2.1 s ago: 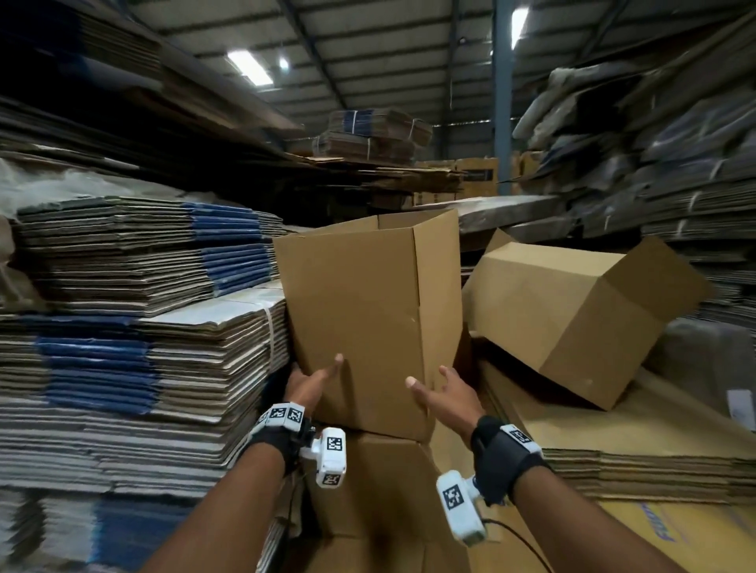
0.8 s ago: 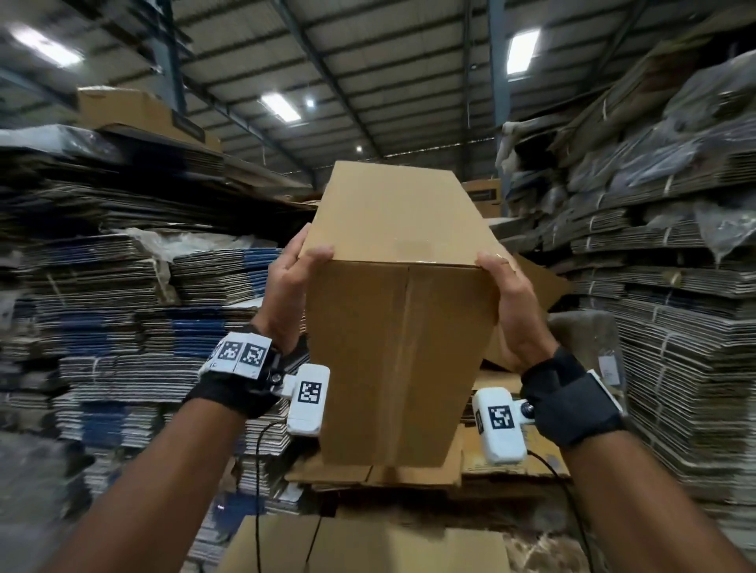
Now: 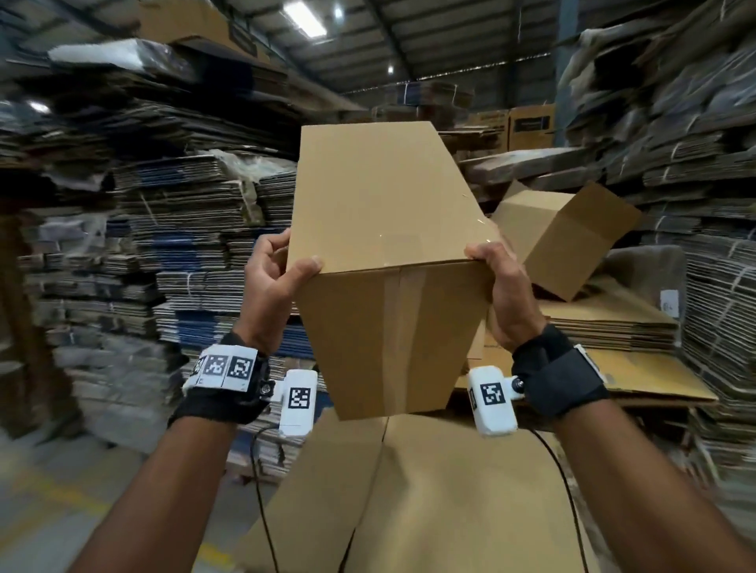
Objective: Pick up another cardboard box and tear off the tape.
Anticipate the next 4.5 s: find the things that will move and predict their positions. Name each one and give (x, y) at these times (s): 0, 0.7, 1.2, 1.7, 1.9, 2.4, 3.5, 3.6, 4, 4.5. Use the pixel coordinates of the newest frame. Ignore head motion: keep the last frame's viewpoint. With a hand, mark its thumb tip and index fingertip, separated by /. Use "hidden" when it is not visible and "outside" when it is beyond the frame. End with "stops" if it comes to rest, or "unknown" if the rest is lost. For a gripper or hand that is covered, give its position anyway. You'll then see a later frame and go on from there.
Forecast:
brown cardboard box: (390, 266) (387, 401) (382, 403) (376, 396) (376, 395) (375, 392) (348, 403) (344, 402) (340, 394) (354, 384)
strip of clear packing tape: (400, 331) (413, 469) (416, 472) (410, 471) (412, 469) (417, 438) (407, 436) (412, 457) (411, 453) (531, 482)
left hand: (318, 261)/(299, 238) (347, 439)/(313, 415) (369, 425)/(359, 381) (368, 426)/(358, 384) (368, 423)/(359, 385) (368, 422)/(358, 385) (333, 373)/(301, 348) (325, 363)/(294, 345) (330, 350)/(303, 334) (338, 342)/(307, 330)
right hand: (472, 247)/(460, 227) (453, 387)/(448, 363) (448, 385)/(436, 362) (427, 384)/(414, 392) (425, 388)/(416, 399) (425, 390)/(419, 384) (448, 397)/(442, 399) (443, 407)/(440, 422) (444, 465)/(470, 465) (538, 460)/(556, 473)

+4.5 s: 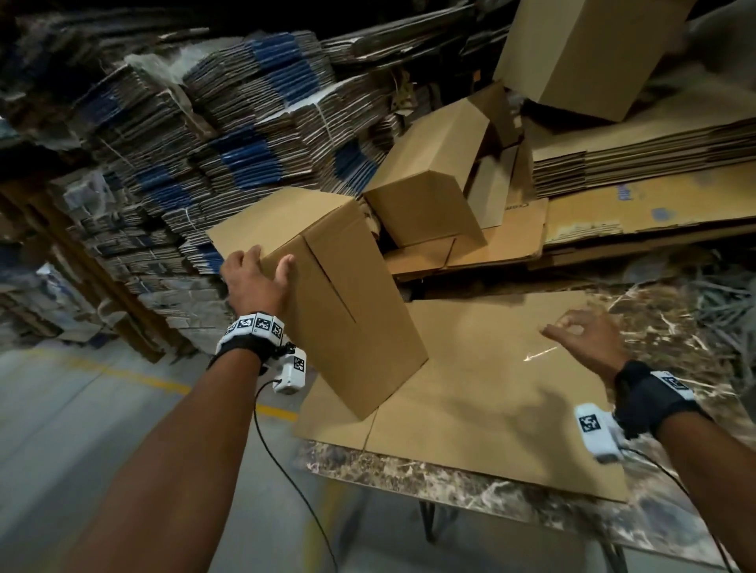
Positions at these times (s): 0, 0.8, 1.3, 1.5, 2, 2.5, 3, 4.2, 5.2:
brown cardboard box: (325, 293) (350, 280) (363, 258) (363, 265) (433, 327) (437, 319) (425, 312) stops
strip of clear packing tape: (532, 354) (480, 285) (557, 231) (684, 167) outside (616, 333) (622, 322) (578, 364) (610, 371)
left hand: (290, 257)/(259, 250) (354, 326)/(316, 287) (403, 319)/(385, 286) (475, 382)/(428, 322) (432, 330)/(413, 303) (445, 318)/(415, 296) (604, 428)/(568, 403) (542, 377)/(522, 346) (575, 370)/(545, 336)
right hand: (536, 333)/(558, 343) (480, 218)/(472, 219) (560, 88)/(543, 89) outside outside (613, 196)/(609, 183) (596, 247)/(607, 226) (565, 336)/(556, 336) (591, 366)/(592, 349)

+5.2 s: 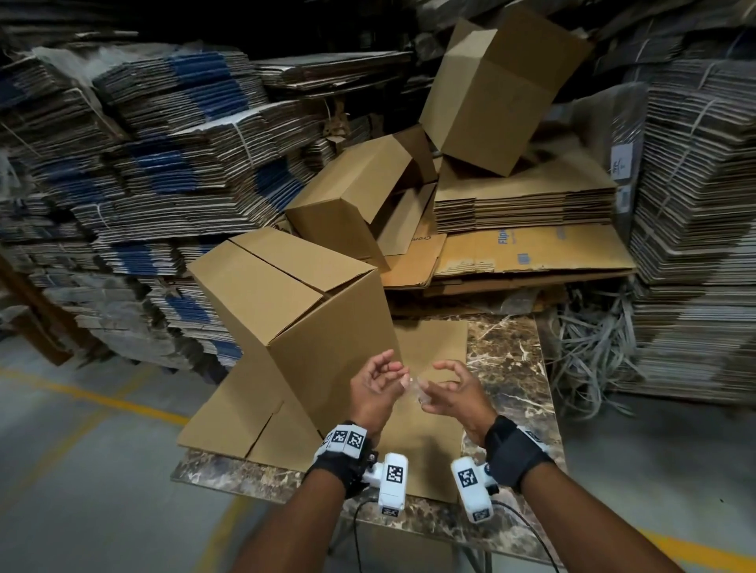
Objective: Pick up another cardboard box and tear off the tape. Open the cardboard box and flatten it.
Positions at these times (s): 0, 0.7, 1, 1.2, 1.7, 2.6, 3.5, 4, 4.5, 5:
brown cardboard box: (305, 331) (305, 331) (305, 331) (317, 329) (312, 327) (315, 335) (287, 347) (290, 351) (288, 348) (280, 356)
strip of clear packing tape: (417, 389) (482, 384) (516, 387) (517, 398) (507, 404) (491, 434) stops
left hand: (410, 387)/(393, 357) (405, 367)/(405, 346) (371, 316)/(364, 298) (346, 294)/(321, 272) (355, 321)/(314, 301) (328, 343)/(310, 310) (265, 368)/(247, 344) (264, 351)/(252, 347) (258, 340)/(249, 343) (122, 376)/(118, 356)
right hand: (421, 384)/(430, 370) (489, 391)/(479, 384) (521, 398)/(512, 395) (510, 414)/(504, 397) (513, 413)/(525, 416) (398, 301)/(407, 300) (322, 282)/(326, 301) (356, 329)/(401, 323) (309, 326)/(339, 302) (311, 329)/(339, 303)

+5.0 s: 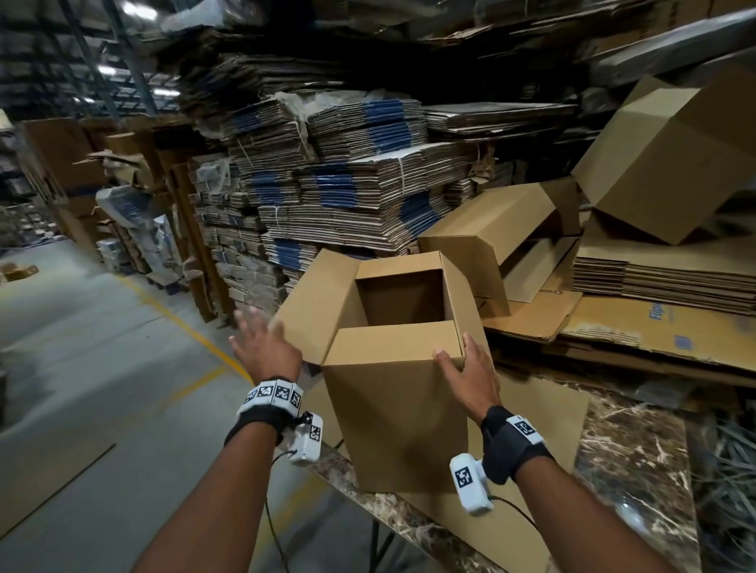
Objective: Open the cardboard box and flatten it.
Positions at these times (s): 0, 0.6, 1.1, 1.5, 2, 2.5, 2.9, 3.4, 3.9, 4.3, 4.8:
brown cardboard box: (392, 366) (403, 367) (406, 369) (407, 367) (373, 366) (364, 375) (373, 376) (391, 379) (381, 380) (370, 378) (401, 382)
left hand: (283, 343)/(283, 326) (344, 353)/(343, 343) (369, 367)/(360, 330) (366, 362)/(367, 334) (417, 376)/(399, 363) (427, 387)/(410, 377) (424, 383)/(407, 377) (423, 388)/(406, 379) (423, 382)/(415, 379) (406, 385)/(412, 364) (360, 371)/(358, 362)
right hand: (437, 350)/(464, 333) (466, 334)/(483, 319) (435, 343)/(498, 316) (453, 342)/(510, 318) (460, 330)/(491, 310) (426, 347)/(496, 304) (478, 293)/(479, 312) (572, 392)/(577, 396) (493, 383)/(513, 345) (434, 383)/(435, 339) (452, 382)/(456, 368)

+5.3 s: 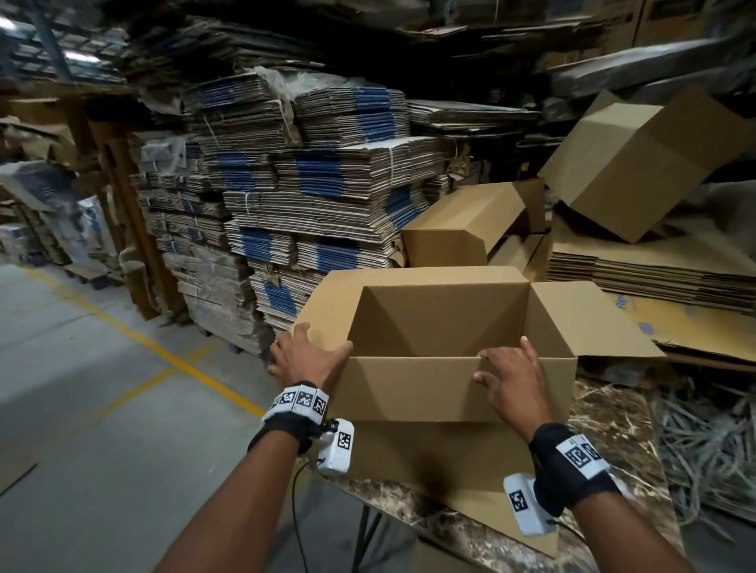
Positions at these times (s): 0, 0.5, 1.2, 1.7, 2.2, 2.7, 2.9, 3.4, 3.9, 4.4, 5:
brown cardboard box: (435, 372) (423, 374) (425, 376) (364, 323) (382, 374) (407, 384) (414, 396) (389, 371) (348, 380) (370, 339) (400, 364)
left hand: (348, 342)/(309, 328) (252, 342)/(200, 325) (287, 362)/(287, 371) (208, 376)/(212, 382) (229, 432)/(222, 432) (241, 414)/(232, 411) (244, 400)/(236, 393) (340, 316)/(337, 316) (334, 347)/(328, 347) (276, 338)/(280, 341) (306, 348)/(313, 367)
right hand: (476, 376)/(480, 360) (476, 378)/(479, 360) (482, 396)/(482, 376) (456, 386)/(451, 375) (483, 452)/(484, 427) (464, 348)/(463, 270) (481, 339)/(469, 285) (470, 354)/(450, 315) (414, 388)/(410, 372) (479, 364)/(466, 378) (466, 381)/(450, 392)

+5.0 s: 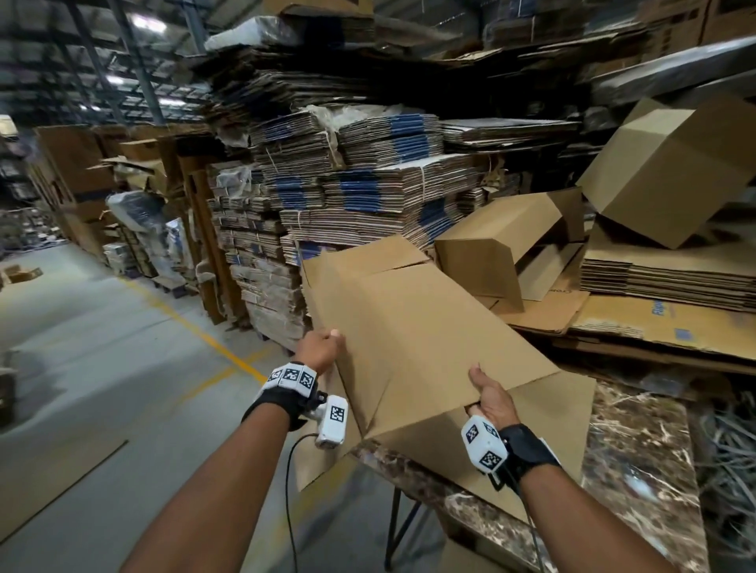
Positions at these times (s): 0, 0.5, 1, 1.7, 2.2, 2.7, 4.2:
brown cardboard box: (413, 348) (404, 389) (428, 406) (466, 444) (462, 428) (447, 421) (440, 399)
left hand: (336, 332)/(341, 348) (379, 429)/(362, 401) (385, 499)/(387, 454) (481, 515)/(456, 485) (451, 473)/(430, 433) (415, 435)/(390, 403) (362, 390)/(312, 411)
right hand: (471, 366)/(458, 376) (450, 394)/(451, 394) (489, 410)/(475, 420) (561, 496)/(563, 492) (571, 453)/(563, 455) (567, 442)/(572, 446) (554, 423)/(564, 435)

